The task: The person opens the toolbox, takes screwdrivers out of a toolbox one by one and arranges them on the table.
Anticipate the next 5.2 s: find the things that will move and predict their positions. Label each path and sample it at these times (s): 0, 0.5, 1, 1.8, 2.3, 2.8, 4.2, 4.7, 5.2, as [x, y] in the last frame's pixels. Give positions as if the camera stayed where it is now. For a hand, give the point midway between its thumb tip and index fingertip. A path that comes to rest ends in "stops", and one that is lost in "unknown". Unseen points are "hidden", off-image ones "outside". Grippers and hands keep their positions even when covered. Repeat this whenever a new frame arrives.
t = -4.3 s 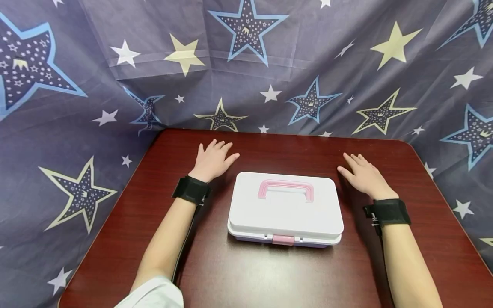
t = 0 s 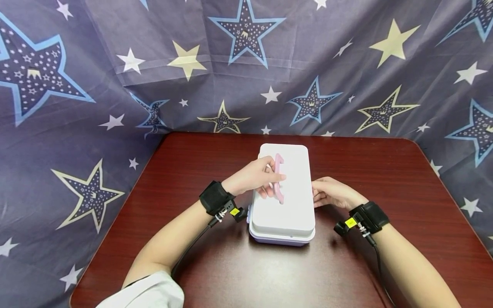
white and lavender plastic toolbox: [282, 194] [282, 195] [283, 194] [282, 195] [282, 194] [282, 193] [258, 188] [254, 192] [253, 193]
left hand: [270, 177] [270, 177] [270, 177] [270, 176] [270, 176] [267, 174] [200, 181] [197, 190] [196, 190]
right hand: [297, 190] [300, 191] [304, 187] [309, 187] [306, 196] [302, 194] stops

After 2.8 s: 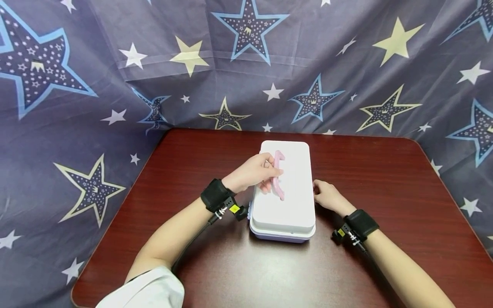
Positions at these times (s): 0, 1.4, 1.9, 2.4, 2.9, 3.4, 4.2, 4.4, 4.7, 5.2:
white and lavender plastic toolbox: [283, 191] [259, 185] [255, 189] [254, 190] [262, 190] [280, 192] stops
left hand: [269, 171] [201, 177] [198, 187] [197, 186] [204, 183] [220, 186] stops
right hand: [303, 192] [302, 193] [302, 192] [302, 193] [308, 192] [325, 192] [313, 158] [301, 160] [283, 174] [277, 185]

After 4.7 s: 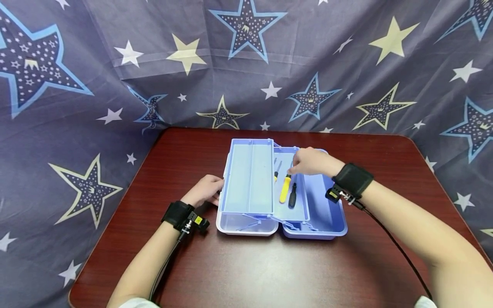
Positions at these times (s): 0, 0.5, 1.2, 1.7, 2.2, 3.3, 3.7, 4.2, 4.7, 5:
yellow-handled screwdriver: [287, 184] [285, 187] [290, 179] [320, 163] [356, 168] [362, 197] stops
right hand: [282, 172] [276, 183] [279, 176] [309, 163] [343, 169] [350, 197] [349, 185] [332, 168] [303, 162] [283, 164]

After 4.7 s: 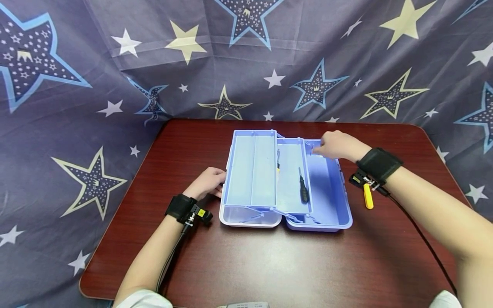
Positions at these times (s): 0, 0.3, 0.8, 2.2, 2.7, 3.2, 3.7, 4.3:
yellow-handled screwdriver: [278, 166] [278, 166] hidden [308, 168] [350, 172] [357, 188] [356, 197] [358, 197]
right hand: [307, 155] [286, 156] [267, 165] [294, 156] [335, 159] [341, 177] [339, 186] [337, 180]

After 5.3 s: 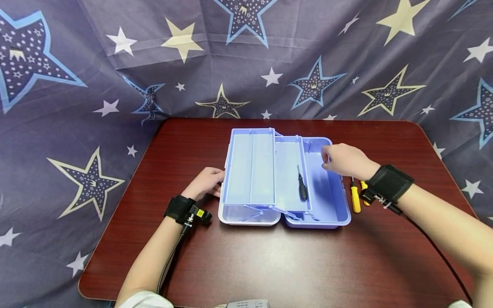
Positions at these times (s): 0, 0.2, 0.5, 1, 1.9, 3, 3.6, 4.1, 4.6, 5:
black-handled screwdriver: [302, 184] [302, 184] [302, 184] [302, 189] [301, 190] [358, 183] [350, 193] [353, 197] stops
right hand: [314, 166] [306, 167] [295, 174] [289, 181] [288, 181] [344, 175] [336, 185] [339, 190] [338, 186] [338, 184]

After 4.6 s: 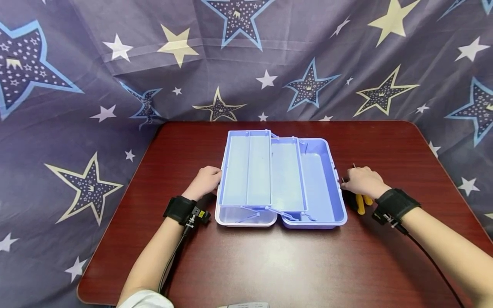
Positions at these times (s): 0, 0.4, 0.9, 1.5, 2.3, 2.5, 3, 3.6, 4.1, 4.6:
left hand: [215, 178] [212, 173] [212, 168] [216, 158] [213, 168] [211, 172] [215, 176] stops
right hand: [334, 186] [334, 184] [336, 185] [338, 186] [340, 184] [339, 185] [338, 183] [332, 161] [298, 156] [275, 161]

